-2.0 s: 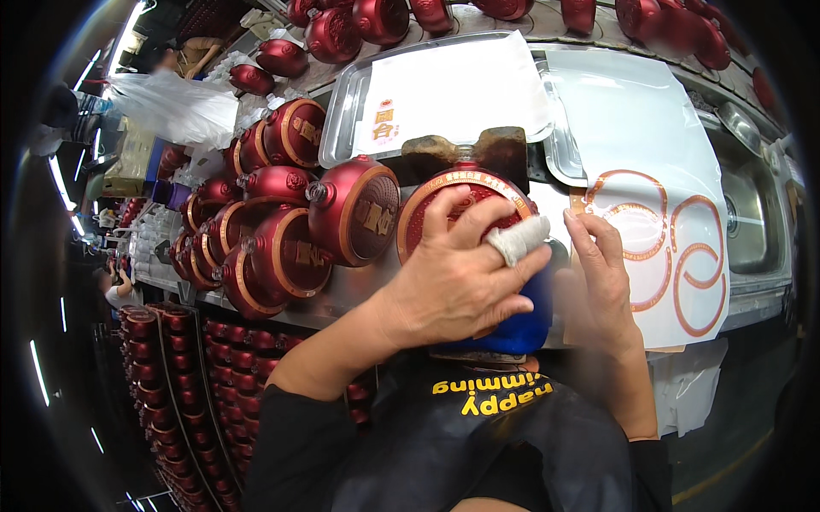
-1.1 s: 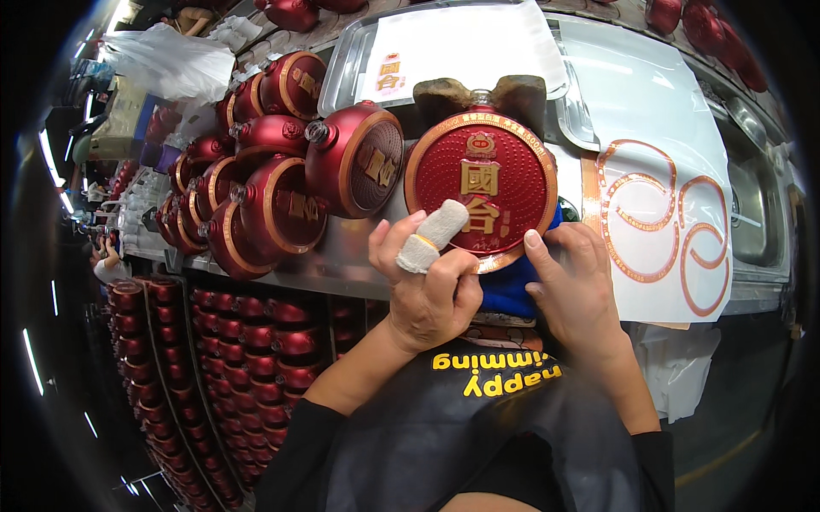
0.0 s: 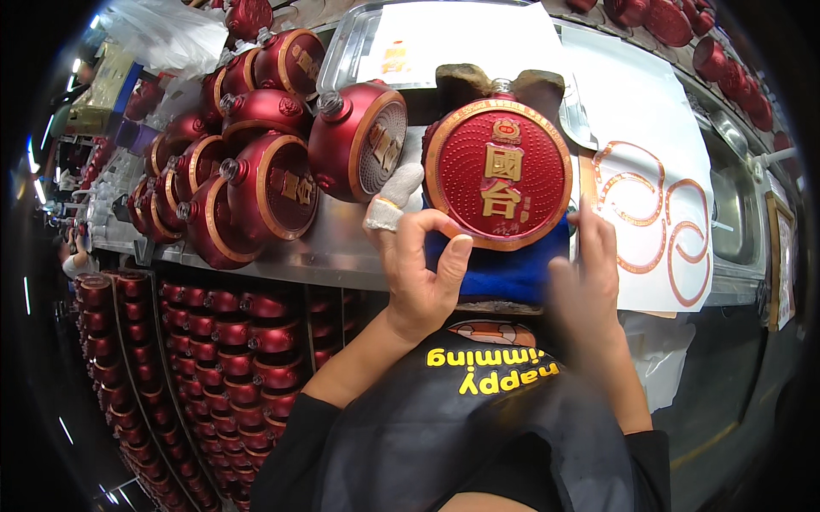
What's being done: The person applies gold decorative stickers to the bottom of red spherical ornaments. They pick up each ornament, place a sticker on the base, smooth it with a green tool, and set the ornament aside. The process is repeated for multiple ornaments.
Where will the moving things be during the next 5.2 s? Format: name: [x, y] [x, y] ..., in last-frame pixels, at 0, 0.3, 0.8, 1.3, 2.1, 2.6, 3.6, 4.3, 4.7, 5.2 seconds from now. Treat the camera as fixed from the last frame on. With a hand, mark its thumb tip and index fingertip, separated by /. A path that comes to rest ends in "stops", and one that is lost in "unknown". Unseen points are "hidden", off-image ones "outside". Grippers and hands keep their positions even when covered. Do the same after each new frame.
left hand: [476, 241]/[448, 225] [502, 248]/[441, 196] [507, 253]/[444, 193] [512, 253]/[447, 185] [513, 251]/[436, 162] [491, 246]/[413, 174] [488, 233]/[425, 175] [489, 228]/[425, 169] stops
right hand: [545, 253]/[581, 195] [528, 233]/[564, 169] [519, 239]/[559, 165] [511, 248]/[561, 161] [528, 231]/[553, 167] [524, 239]/[552, 172] [532, 237]/[555, 180] stops

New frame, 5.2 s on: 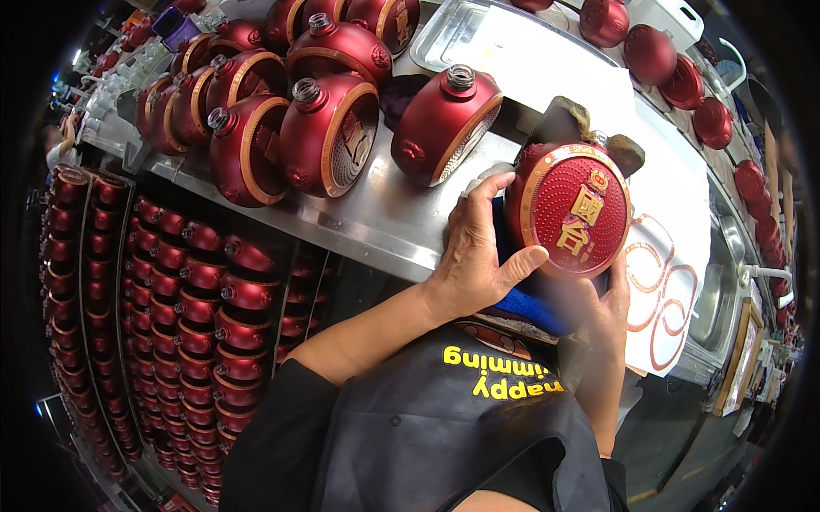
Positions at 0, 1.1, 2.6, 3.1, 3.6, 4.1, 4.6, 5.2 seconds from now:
green scraper: hidden [639, 293] [616, 263] [610, 264] [604, 265] [598, 266] [642, 235] [553, 150]
left hand: [544, 258]/[502, 177] [524, 290]/[496, 202] [541, 261]/[491, 166] [548, 292]/[534, 190] [604, 238]/[624, 176] [537, 315]/[555, 249] [523, 277]/[503, 183] [498, 265]/[477, 183]
right hand: [574, 276]/[595, 232] [619, 285]/[661, 255] [557, 271]/[628, 225] [555, 282]/[621, 229] [589, 280]/[618, 243] [588, 272]/[600, 259] [631, 234]/[645, 222] [558, 158]/[556, 122]

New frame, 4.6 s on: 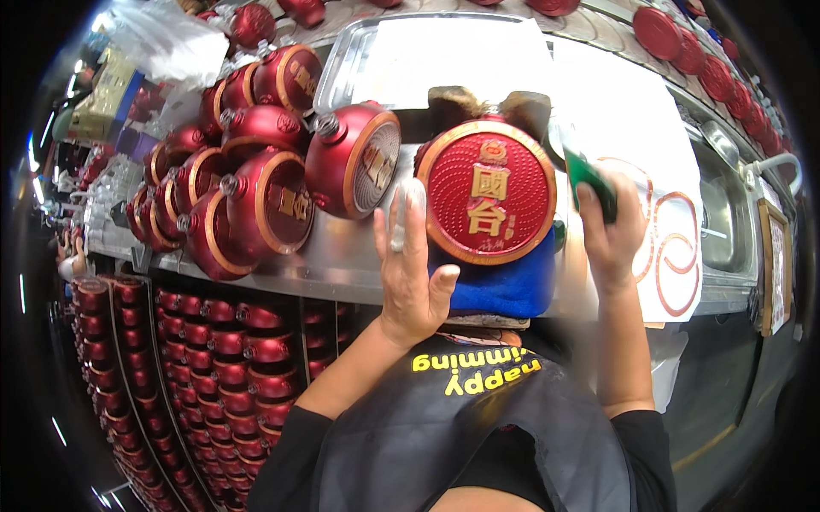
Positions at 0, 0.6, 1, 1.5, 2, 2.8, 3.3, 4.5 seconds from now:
green scraper: [589, 183] [446, 143] [574, 176] [556, 242] [561, 237] [569, 234] [574, 229] [535, 241]
left hand: [458, 274]/[408, 195] [427, 271]/[399, 200] [450, 258]/[407, 186] [492, 259]/[407, 177] [482, 257]/[410, 176] [509, 313]/[472, 231] [456, 275]/[417, 207] [332, 122]/[343, 121]
right hand: [577, 188]/[587, 168] [454, 148]/[438, 116] [561, 168]/[574, 146] [547, 247]/[565, 224] [552, 240]/[565, 216] [561, 239]/[572, 216] [572, 233]/[582, 206] [526, 245]/[539, 219]

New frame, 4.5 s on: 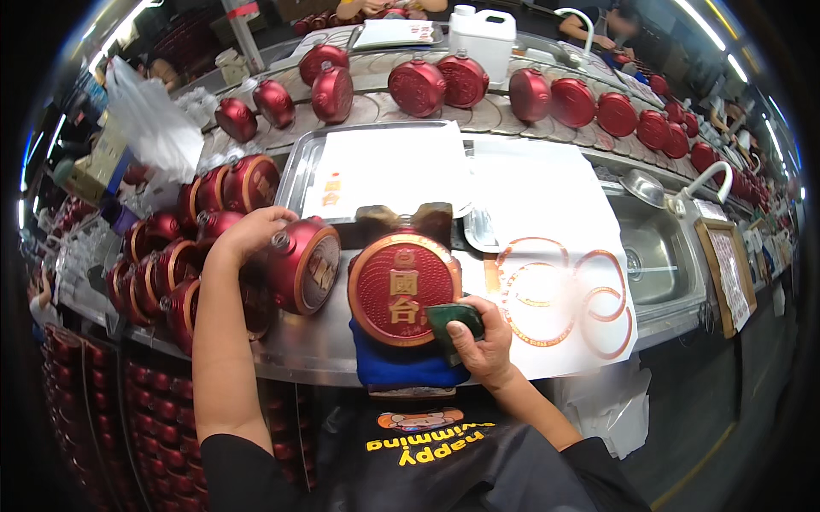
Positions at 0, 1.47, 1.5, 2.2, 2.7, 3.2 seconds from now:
green scraper: [455, 321] [472, 304] [473, 304] [468, 307] [461, 319] [472, 304]
dark purple cloth: hidden hidden hidden [265, 204] [408, 253] [385, 275]
left hand: [287, 226]/[296, 225] [289, 237]/[288, 239] [289, 236]/[289, 237] [249, 208]/[248, 200] [393, 241]/[404, 227] [372, 282]/[372, 262]
right hand: [447, 326]/[458, 303] [466, 310]/[475, 287] [467, 309]/[475, 287] [461, 313]/[470, 290] [462, 313]/[475, 290] [468, 305]/[475, 287]

